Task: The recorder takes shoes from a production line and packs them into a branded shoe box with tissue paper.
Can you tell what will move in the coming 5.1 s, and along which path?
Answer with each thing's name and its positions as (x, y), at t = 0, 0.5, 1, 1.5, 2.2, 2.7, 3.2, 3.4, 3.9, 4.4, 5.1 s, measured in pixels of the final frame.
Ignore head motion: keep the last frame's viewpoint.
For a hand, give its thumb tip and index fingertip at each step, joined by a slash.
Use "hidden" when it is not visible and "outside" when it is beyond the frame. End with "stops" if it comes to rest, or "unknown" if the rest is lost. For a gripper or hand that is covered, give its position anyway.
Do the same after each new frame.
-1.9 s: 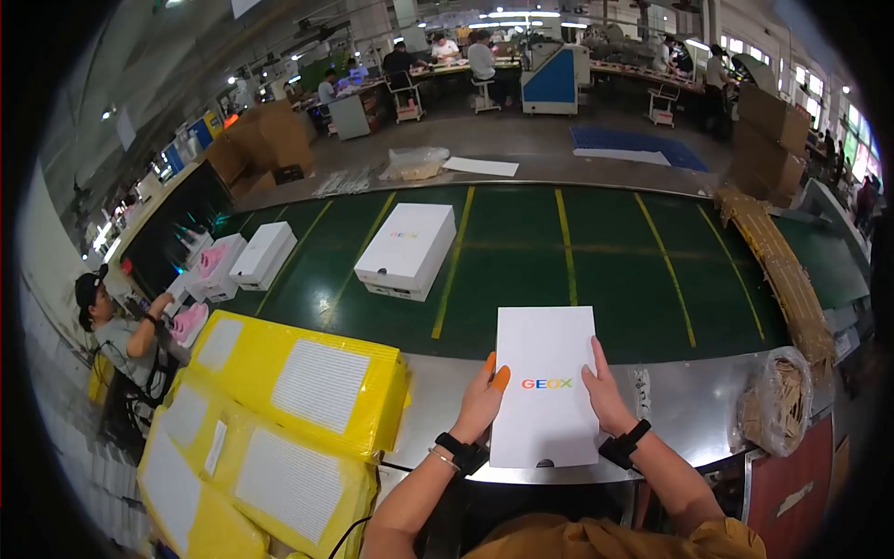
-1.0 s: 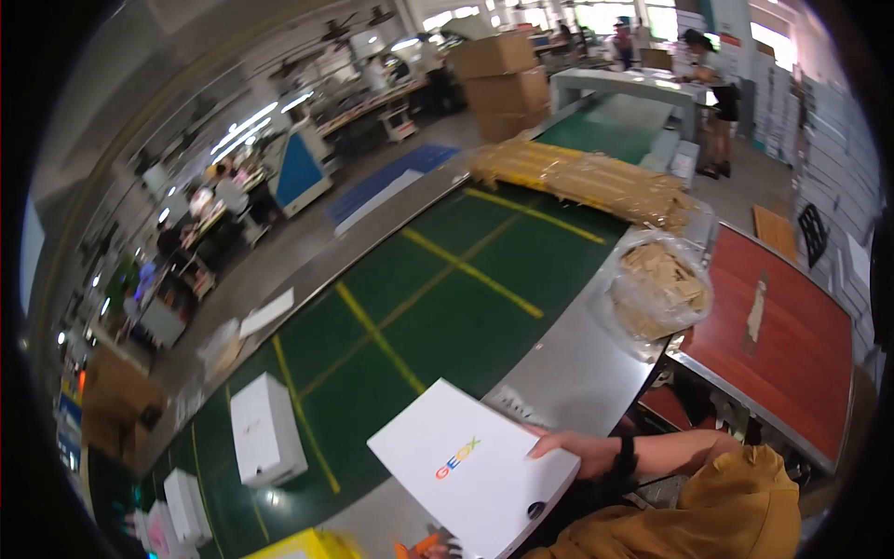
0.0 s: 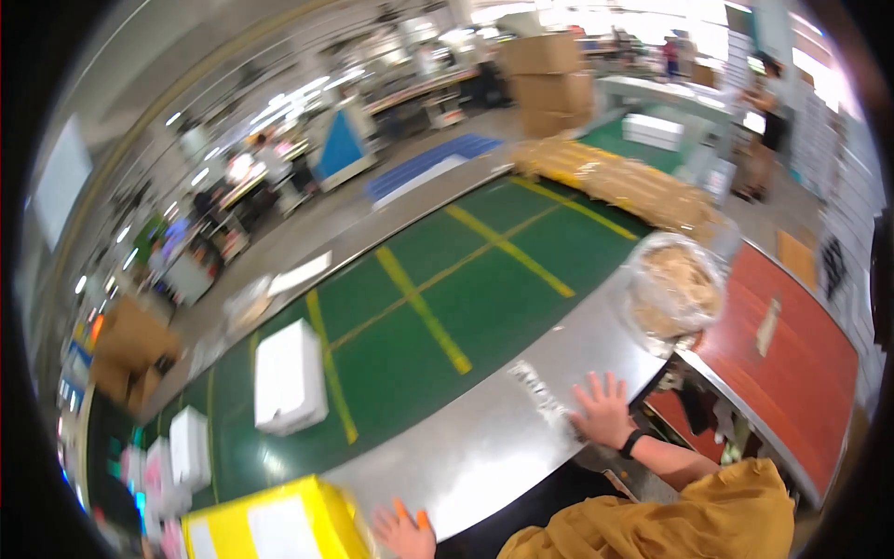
right hand: (573, 417)/(579, 389) (573, 406)/(580, 375) (573, 398)/(579, 369) (575, 398)/(583, 369) (580, 407)/(587, 376) (573, 410)/(582, 380) (568, 408)/(578, 379) (572, 414)/(582, 384) stops

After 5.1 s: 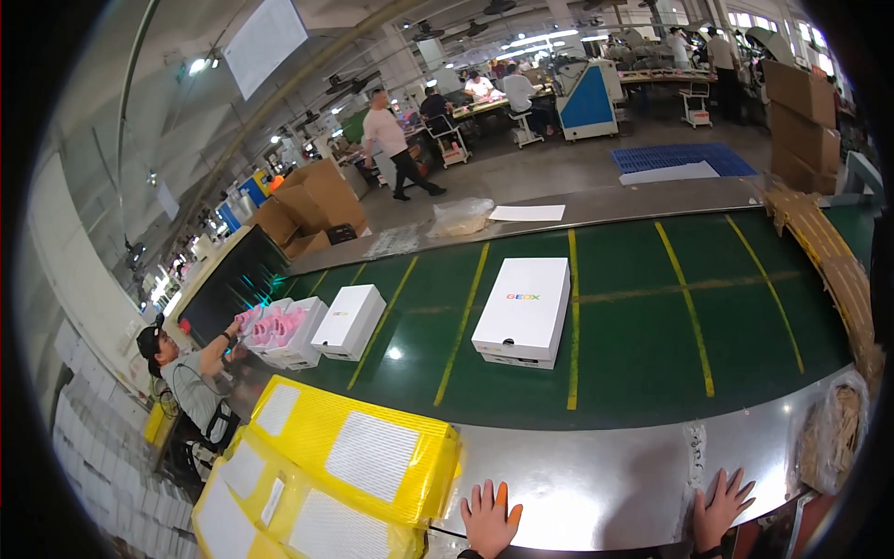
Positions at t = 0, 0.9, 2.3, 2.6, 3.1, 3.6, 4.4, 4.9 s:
white GEOX shoe box: (522, 309) (522, 309) (522, 309) (522, 309) (522, 309) (522, 309) (523, 329) (554, 470)
left hand: (523, 509)/(503, 485) (516, 507)/(499, 487) (501, 506)/(485, 485) (496, 505)/(481, 484) (488, 507)/(473, 486) (480, 472)/(478, 464) (506, 354)/(501, 357) (502, 520)/(507, 505)

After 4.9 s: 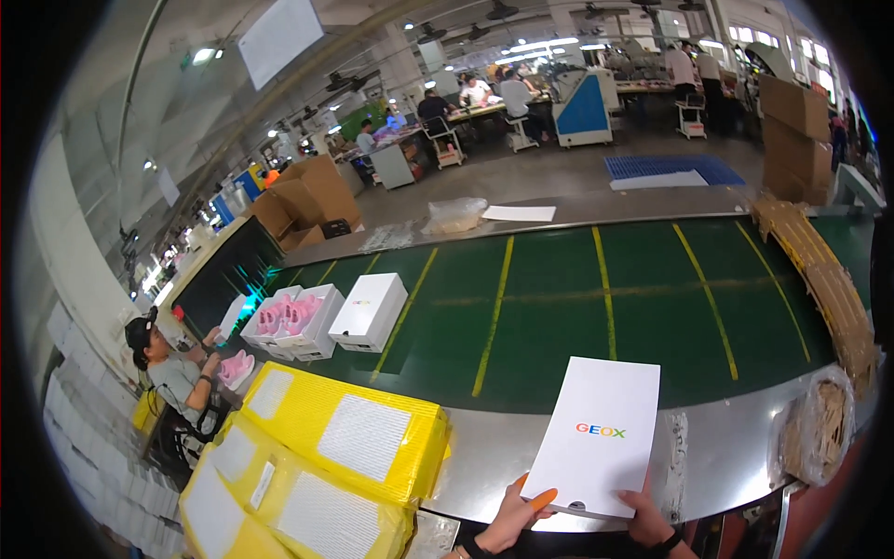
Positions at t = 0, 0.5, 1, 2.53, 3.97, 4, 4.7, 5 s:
white GEOX shoe box: (596, 436) (800, 321) (850, 256) hidden hidden hidden hidden hidden
left hand: (550, 491)/(548, 480) (509, 492)/(510, 493) (486, 478)/(467, 456) (481, 483)/(465, 457) (334, 361)/(312, 331) (334, 362)/(313, 331) (483, 542)/(489, 508) (480, 544)/(487, 511)
right hand: (624, 492)/(630, 459) (837, 374)/(821, 352) (757, 391)/(770, 365) (728, 463)/(745, 432) (734, 457)/(749, 428) (733, 459)/(748, 430) (723, 461)/(742, 434) (722, 463)/(741, 435)

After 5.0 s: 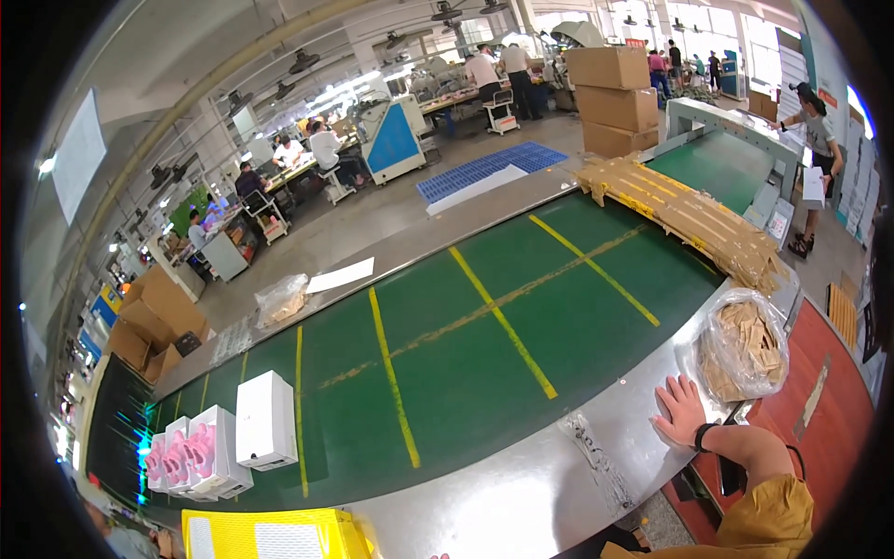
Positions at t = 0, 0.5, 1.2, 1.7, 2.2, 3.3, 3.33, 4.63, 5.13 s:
white GEOX shoe box: (265, 419) (265, 419) (265, 419) (265, 419) (265, 419) (265, 419) (265, 419) (535, 423) (734, 185)
left hand: outside outside outside/(477, 557) outside/(477, 558) outside/(475, 558) (355, 476)/(341, 466) (332, 460)/(317, 454) (519, 509)/(534, 510) outside
right hand: (656, 422)/(662, 391) (655, 424)/(660, 394) (656, 419)/(661, 388) (656, 421)/(661, 390) (655, 420)/(660, 388) (670, 412)/(668, 381) (669, 413)/(667, 382) (571, 465)/(580, 444) (713, 223)/(726, 224)

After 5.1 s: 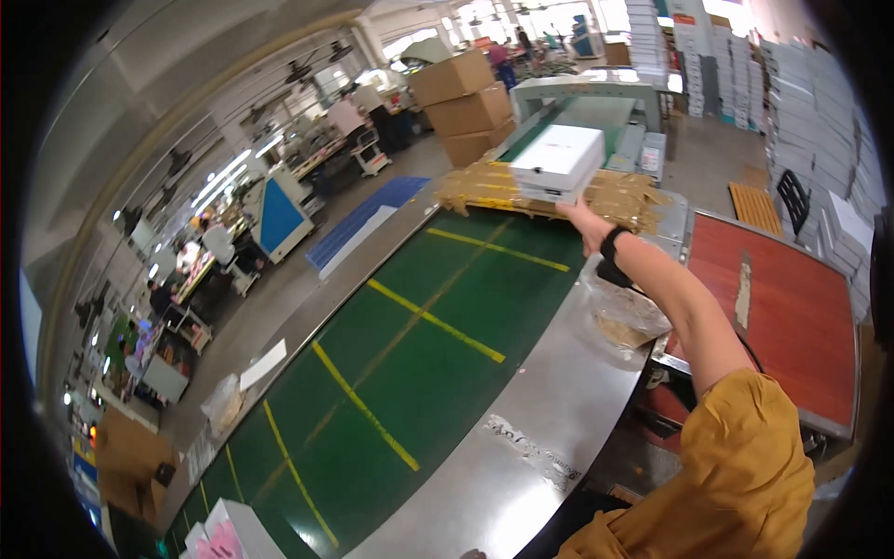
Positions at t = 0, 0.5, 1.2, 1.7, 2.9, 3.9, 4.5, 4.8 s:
open white shoe box base: (251, 534) (251, 534) (267, 527) (327, 478) (390, 517) (395, 523) (381, 536) (381, 536)
white shoe box lid: (223, 539) (223, 539) (239, 531) (386, 490) (550, 390) stops
pink sneaker: (212, 547) (212, 547) (226, 534) (353, 498) (483, 453) (523, 392) (329, 554) outside
pink sneaker: (220, 540) (220, 540) (240, 525) (397, 486) (571, 379) stops
left hand: outside outside/(328, 558) (285, 533)/(279, 536) (483, 514)/(474, 519) outside/(359, 544) outside (421, 550)/(392, 535) (415, 557)/(410, 553)
right hand: (552, 202)/(573, 194) (540, 469)/(509, 416) (545, 474)/(517, 417) (466, 492)/(462, 477) (402, 535)/(375, 504) (566, 404)/(568, 388) (451, 552)/(448, 537) outside/(445, 551)

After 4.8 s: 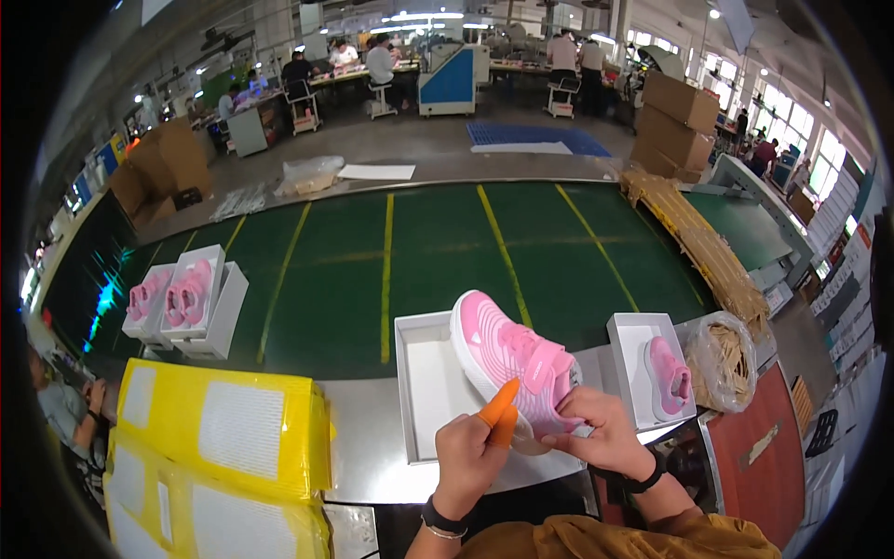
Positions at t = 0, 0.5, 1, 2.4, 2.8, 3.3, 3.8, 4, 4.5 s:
pink sneaker: (514, 368) (512, 373) (515, 388) (568, 384) (662, 341) (645, 373) stops
white tissue paper sheet: (242, 429) (242, 429) (242, 429) (242, 429) (242, 429) (242, 429) (242, 429) (226, 420) (228, 413)
left hand: (513, 418)/(507, 412) (514, 415)/(512, 388) (520, 423)/(523, 393) (526, 436)/(533, 414) (473, 437)/(473, 422) (350, 443)/(341, 429) (205, 415)/(205, 428) (238, 432)/(225, 427) (199, 420)/(202, 420)
right hand: (548, 442)/(562, 426) (549, 447)/(562, 428) (556, 454)/(566, 435) (560, 462)/(570, 445) (649, 407)/(660, 397) (666, 408)/(669, 389) (504, 454)/(499, 453) (499, 417)/(488, 404) (504, 452)/(490, 453)

